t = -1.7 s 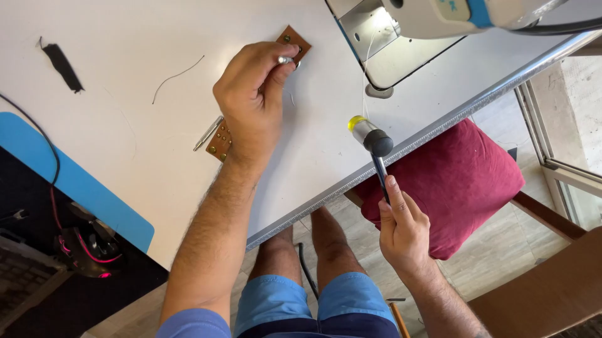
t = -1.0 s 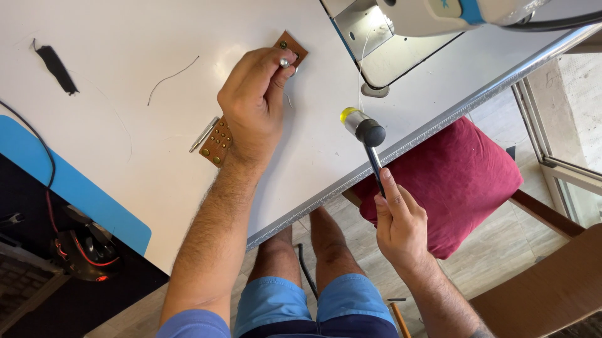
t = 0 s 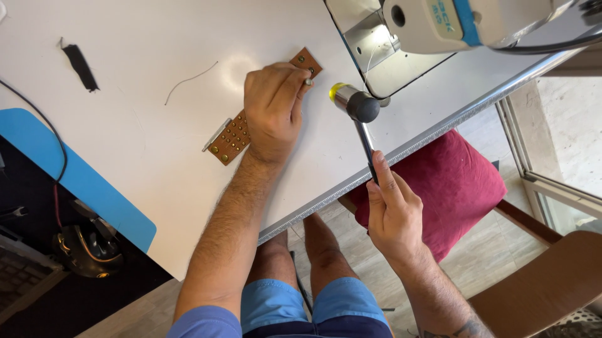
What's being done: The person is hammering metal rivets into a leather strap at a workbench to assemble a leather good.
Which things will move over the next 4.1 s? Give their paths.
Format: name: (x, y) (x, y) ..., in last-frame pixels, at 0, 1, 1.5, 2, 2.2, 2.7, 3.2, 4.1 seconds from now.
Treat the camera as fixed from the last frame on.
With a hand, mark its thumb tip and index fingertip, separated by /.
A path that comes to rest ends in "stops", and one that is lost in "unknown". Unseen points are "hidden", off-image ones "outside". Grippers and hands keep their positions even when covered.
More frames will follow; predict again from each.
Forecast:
mallet with yellow and black head: (361, 127) (406, 151) (401, 166) (374, 175) (376, 170) (376, 169) (371, 168) (399, 172)
studded brown leather strap: (237, 133) (231, 136) (221, 147) (281, 88) (282, 89) (288, 89) (236, 136) (249, 134)
metal rivet setter rod: (308, 82) (306, 81) (275, 94) (272, 78) (274, 81) (273, 80) (295, 81) (308, 87)
left hand: (303, 76)/(307, 75) (307, 79)/(305, 78) (269, 93)/(282, 79) (304, 104)/(269, 74) (293, 94)/(272, 76) (266, 87)/(278, 80) (305, 80)/(304, 69) (310, 79)/(314, 78)
right hand: (374, 183)/(380, 157) (391, 200)/(408, 175) (397, 213)/(412, 195) (382, 215)/(388, 195) (384, 210)/(391, 191) (383, 209)/(390, 189) (380, 207)/(386, 188) (400, 216)/(412, 196)

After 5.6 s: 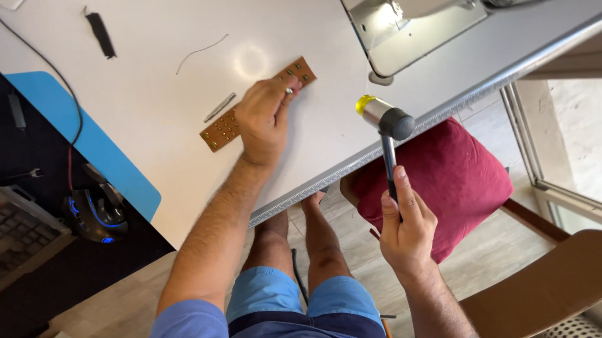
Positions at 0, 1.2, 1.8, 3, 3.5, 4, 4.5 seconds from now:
mallet with yellow and black head: (388, 145) (319, 120) (375, 152) (371, 156) (378, 157) (379, 157) (339, 130)
studded brown leather strap: (229, 126) (230, 123) (263, 95) (283, 97) (222, 133) (224, 134) (231, 130)
metal rivet setter rod: (289, 91) hidden (246, 86) (267, 101) (275, 96) (275, 91) (287, 91)
left hand: (298, 86)/(301, 83) (289, 89)/(293, 87) (235, 90)/(247, 84) (268, 95)/(270, 83) (282, 90)/(281, 84) (282, 86)/(281, 79) (287, 86)/(287, 80)
right hand: (391, 197)/(399, 168) (345, 175)/(339, 145) (375, 195)/(385, 176) (378, 199)/(383, 177) (384, 200)/(389, 177) (385, 201)/(390, 178) (353, 186)/(355, 158)

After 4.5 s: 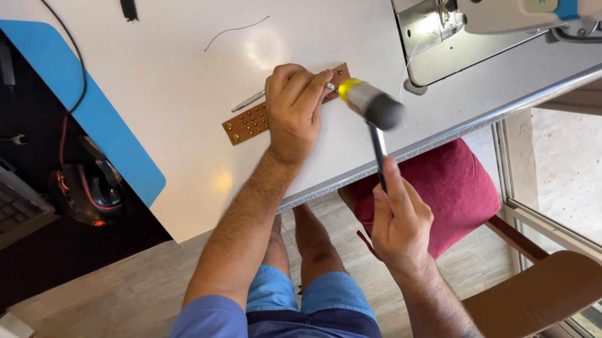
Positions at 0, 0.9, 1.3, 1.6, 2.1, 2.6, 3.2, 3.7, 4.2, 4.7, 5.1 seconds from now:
mallet with yellow and black head: (374, 134) (361, 129) (417, 163) (393, 163) (387, 159) (388, 159) (391, 156) (391, 152) (368, 122) (390, 178) (381, 136)
studded brown leather strap: (258, 119) (256, 120) (287, 101) (287, 101) (315, 88) (302, 99) (242, 126) (255, 119) (254, 119) (276, 108) (276, 108)
metal rivet setter rod: (328, 86) (277, 95) (246, 100) (280, 136) (308, 97) (298, 96) (312, 77) (328, 83) (278, 91) (228, 98) (202, 105)
left hand: (330, 81)/(330, 76) (321, 77)/(326, 73) (254, 95)/(265, 88) (280, 133)/(280, 132) (319, 103)/(302, 80) (316, 111)/(292, 74) (307, 78)/(315, 68) (321, 80)/(327, 70) (326, 79)/(327, 74) (228, 105)/(231, 98) (200, 109)/(206, 110)
right hand: (381, 192)/(388, 165) (375, 188)/(383, 160) (404, 204)/(422, 187) (390, 203)/(404, 186) (389, 201)/(398, 179) (390, 201)/(398, 180) (390, 197)/(402, 179) (391, 195)/(403, 175) (383, 177)/(384, 151) (388, 213)/(401, 197) (388, 177)/(406, 158)

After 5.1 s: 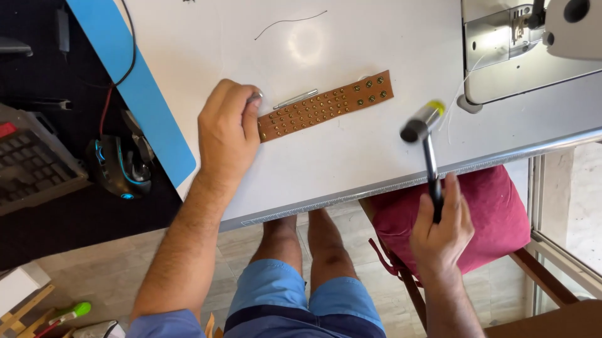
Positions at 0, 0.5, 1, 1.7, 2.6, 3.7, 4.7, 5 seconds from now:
mallet with yellow and black head: (428, 150) (425, 41) (415, 15) (418, 14) (411, 20) stops
studded brown leather strap: (322, 107) (322, 107) (322, 107) (322, 107) (322, 107) (322, 107) (360, 96) (364, 99)
metal rivet setter rod: (255, 95) (236, 131) (263, 93) (250, 64) stops
metal rivet setter rod: (295, 99) (295, 99) (295, 99) (308, 91) (184, 139) (139, 40) (262, 133) (264, 139)
left hand: (249, 98)/(255, 99) (244, 128)/(236, 114) (257, 89)/(258, 81) (294, 97)/(298, 87) (301, 142)/(283, 127) (218, 58)/(213, 63) (274, 142)/(260, 132) (273, 142)/(262, 134)
right hand: (428, 194)/(452, 177) (433, 93)/(451, 77) (424, 60)/(447, 41) (423, 66)/(452, 43) (418, 73)/(443, 53) (417, 78)/(438, 58) (280, 129)/(270, 109) (277, 130)/(287, 132)

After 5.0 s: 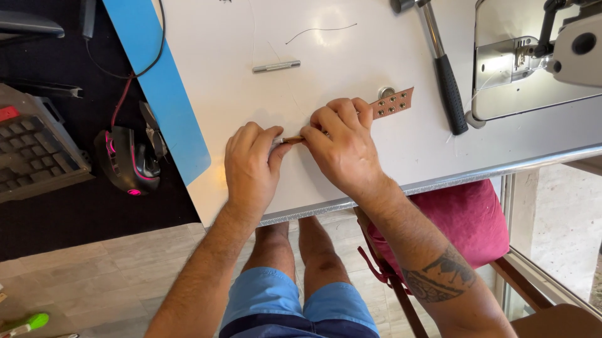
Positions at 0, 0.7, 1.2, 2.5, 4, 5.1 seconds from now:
studded brown leather strap: (381, 108) (382, 139) (357, 142) (363, 146) (380, 141) (364, 186)
metal rivet setter rod: (278, 141) (288, 176) (283, 183) (300, 175) (315, 190) (330, 203)
left hand: (288, 144)/(279, 135) (287, 152)/(287, 160) (282, 161)/(285, 162) (305, 172)/(302, 173) (332, 179)/(321, 183) (346, 182)/(354, 178)
right hand: (298, 132)/(308, 135) (305, 158)/(307, 151) (315, 167)/(315, 164) (337, 173)/(341, 171) (327, 176)/(334, 157) (383, 188)/(389, 182)

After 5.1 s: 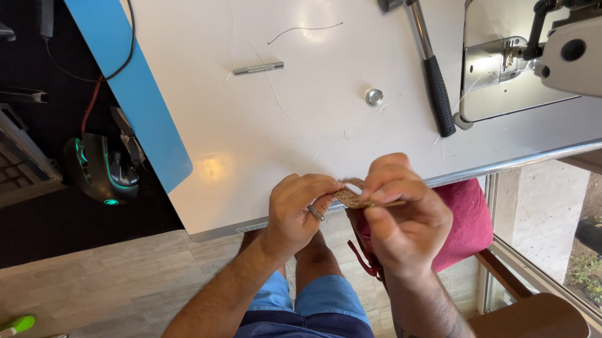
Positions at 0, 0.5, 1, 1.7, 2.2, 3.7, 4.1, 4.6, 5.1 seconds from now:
studded brown leather strap: (350, 197) (338, 141) (333, 120) (306, 129) (303, 134) (280, 136) (288, 135) (285, 134) (279, 136)
metal rivet setter rod: (316, 213) (307, 172) (309, 139) (292, 175) (294, 143) (352, 121) (367, 125) stops
small dark snap ring: hidden hidden (377, 98) (366, 110) hidden hidden hidden hidden (352, 120)
round metal anvil base: (374, 97) (374, 97) (374, 97) (360, 104) (349, 115) hidden hidden hidden hidden
left hand: (332, 192)/(340, 187) (318, 151)/(319, 148) (309, 123)/(314, 114) (301, 153)/(299, 145) (283, 140)/(293, 135) (354, 117)/(358, 113) (366, 119)/(372, 114) (364, 125)/(360, 106) (361, 121)/(339, 95)
right hand: (369, 206)/(375, 199) (378, 119)/(384, 113) (380, 100)/(385, 89) (366, 119)/(374, 103) (356, 121)/(354, 116) (358, 117)/(360, 112) (362, 118)/(360, 115) (367, 121)/(375, 118) (373, 116)/(378, 117)

